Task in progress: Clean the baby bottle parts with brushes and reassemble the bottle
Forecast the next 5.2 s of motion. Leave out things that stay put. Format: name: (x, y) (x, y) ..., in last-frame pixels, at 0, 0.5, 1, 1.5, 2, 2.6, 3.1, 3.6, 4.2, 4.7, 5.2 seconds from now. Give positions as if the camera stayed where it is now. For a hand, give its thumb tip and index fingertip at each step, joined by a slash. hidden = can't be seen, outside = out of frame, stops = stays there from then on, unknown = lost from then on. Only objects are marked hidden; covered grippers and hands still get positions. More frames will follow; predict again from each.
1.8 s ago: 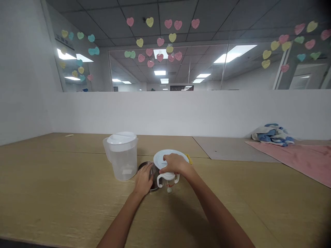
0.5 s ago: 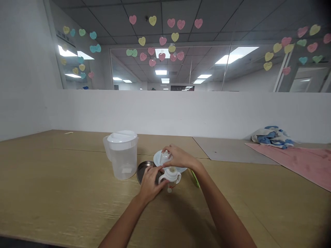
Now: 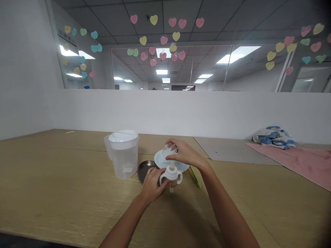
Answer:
clear bottle cap: (170, 151) (169, 164) (169, 166) (170, 163) (172, 162) (176, 157) hidden hidden hidden hidden hidden
white screw ring: (172, 170) (172, 170) (172, 170) (172, 170) (172, 170) (172, 170) (172, 170) (171, 169) (173, 162) (181, 145) (174, 159)
clear silicone nipple: (172, 165) (172, 165) (172, 165) (172, 165) (172, 165) (172, 165) (172, 165) (173, 162) (174, 157) (183, 142) (177, 156)
thin straw with white weighted ball: (172, 189) hidden hidden hidden hidden hidden hidden hidden hidden (178, 157) hidden
left hand: (169, 180)/(167, 170) (173, 186)/(168, 173) (173, 186)/(168, 173) (173, 190)/(169, 174) (173, 190)/(170, 174) (173, 190)/(170, 173) (173, 190)/(169, 173) (173, 188)/(170, 174) (173, 188)/(168, 169) (173, 189)/(167, 166) (157, 169)/(163, 168)
right hand: (168, 159)/(166, 147) (172, 177)/(166, 164) (172, 178)/(166, 164) (173, 177)/(167, 164) (173, 176)/(167, 160) (181, 165)/(173, 151) (171, 158)/(170, 159) (173, 177)/(165, 168) (178, 156)/(172, 157) (184, 141)/(181, 139) (177, 154)/(177, 157)

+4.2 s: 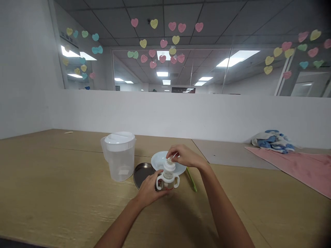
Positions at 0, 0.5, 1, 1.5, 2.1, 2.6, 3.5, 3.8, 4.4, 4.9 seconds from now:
white screw ring: (169, 165) (178, 148) (171, 162) (164, 165) (166, 163) (164, 163) (153, 167) (158, 160) (162, 165) (151, 171)
clear silicone nipple: (170, 160) (180, 144) (174, 159) (172, 160) (169, 162) (167, 161) (156, 162) (162, 157) (166, 162) hidden
left hand: (168, 192)/(164, 172) (169, 192)/(163, 169) (153, 171)/(159, 171) (153, 172)/(161, 171) (157, 174)/(163, 171) (157, 174)/(161, 167) (158, 176)/(161, 168) (158, 176)/(162, 170) (158, 175)/(163, 171) (155, 173)/(150, 160)
right hand: (174, 159)/(168, 160) (180, 144)/(178, 142) (174, 156)/(174, 159) (167, 160)/(170, 162) (169, 158)/(171, 161) (167, 158)/(171, 162) (156, 159)/(157, 160) (163, 154)/(162, 156) (166, 159)/(166, 160) (152, 161)/(153, 161)

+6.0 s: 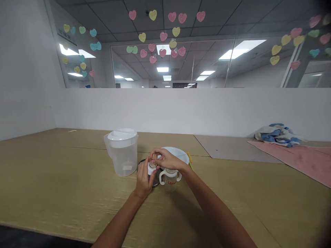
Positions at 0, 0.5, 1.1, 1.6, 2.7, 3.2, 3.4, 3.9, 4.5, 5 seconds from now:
translucent plastic pitcher: (124, 152) (124, 152) (124, 152) (124, 152) (124, 152) (124, 151) (124, 151) (128, 147) (142, 150) (142, 150)
white screw ring: (152, 168) (148, 166) (151, 167) (151, 164) (154, 159) (176, 147) (182, 158) (180, 160) hidden hidden
clear silicone nipple: (154, 163) (151, 162) (152, 161) (159, 151) hidden hidden hidden hidden hidden hidden
left hand: (154, 170)/(149, 158) (152, 169)/(145, 156) (152, 169)/(148, 157) (154, 167)/(148, 156) (156, 168)/(151, 159) (138, 158)/(119, 152) (137, 158)/(112, 156) (137, 157)/(115, 152) (146, 162)/(136, 150) (147, 161)/(137, 150)
right hand: (151, 162)/(151, 160) (152, 166)/(148, 160) (155, 163)/(147, 159) (161, 148)/(160, 151) (151, 165)/(151, 158) (177, 146)/(179, 146) (183, 155)/(185, 153) (181, 154)/(183, 154) (199, 163)/(198, 168) (195, 166)/(195, 169)

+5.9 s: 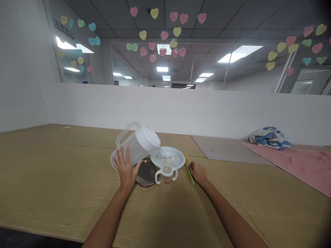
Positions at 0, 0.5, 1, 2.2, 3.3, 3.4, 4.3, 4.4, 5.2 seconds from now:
translucent plastic pitcher: (136, 147) (123, 145) (121, 146) hidden (120, 152) stops
yellow sponge brush with green handle: (189, 169) (189, 169) (189, 169) (189, 169) (199, 165) (199, 165) (213, 154) (215, 150) (187, 156)
left hand: (141, 159)/(128, 148) (132, 155)/(109, 151) (132, 155)/(108, 152) unknown
right hand: (191, 166)/(191, 169) (191, 166)/(191, 169) (191, 166)/(191, 169) (191, 165)/(191, 169) (188, 166)/(190, 173) (188, 166)/(190, 173) (199, 160)/(196, 163) (199, 158)/(196, 159) (183, 165)/(181, 163)

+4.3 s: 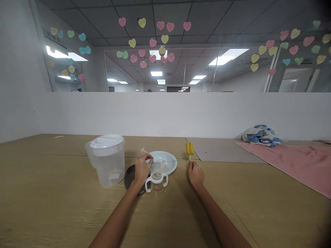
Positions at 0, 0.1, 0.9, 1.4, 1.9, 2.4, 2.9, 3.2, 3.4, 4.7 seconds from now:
thin straw with white weighted ball: (145, 152) (141, 155) hidden hidden (144, 158) (139, 179) hidden hidden hidden hidden
yellow sponge brush with green handle: (190, 158) (189, 153) (169, 162) (166, 166) (167, 165) (176, 160) (174, 161) (176, 160) (176, 162) (175, 160)
left hand: (151, 158)/(152, 158) (150, 159)/(149, 158) (154, 165)/(153, 165) (151, 163)/(153, 164) (147, 160)/(146, 162) (139, 164)/(138, 166) (140, 166)/(141, 167) (149, 166)/(150, 165) (156, 169)/(158, 170) (157, 166)/(157, 170)
right hand: (190, 162)/(188, 166) (189, 160)/(188, 161) (174, 168)/(172, 167) (171, 171)/(169, 168) (172, 171)/(170, 168) (180, 168)/(177, 163) (181, 166)/(177, 161) (186, 163)/(180, 159) (185, 164)/(179, 161) (183, 164)/(178, 160)

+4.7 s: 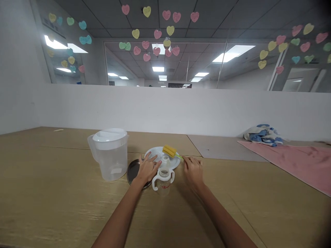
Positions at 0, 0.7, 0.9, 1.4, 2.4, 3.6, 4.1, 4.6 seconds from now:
clear bottle cap: hidden (153, 162) (153, 159) (157, 159) (155, 161) hidden (134, 166) (134, 166)
left hand: (160, 162)/(160, 166) (157, 160)/(158, 159) (155, 160)/(155, 154) (157, 163)/(163, 153) (155, 160)/(158, 155) (142, 162)/(143, 154) (167, 161)/(169, 162) (145, 164)/(146, 164)
right hand: (187, 161)/(182, 157) (184, 161)/(180, 157) (184, 162)/(178, 158) (186, 162)/(176, 159) (184, 164)/(175, 160) (187, 159)/(183, 155) (188, 160)/(183, 155) (183, 163)/(177, 158)

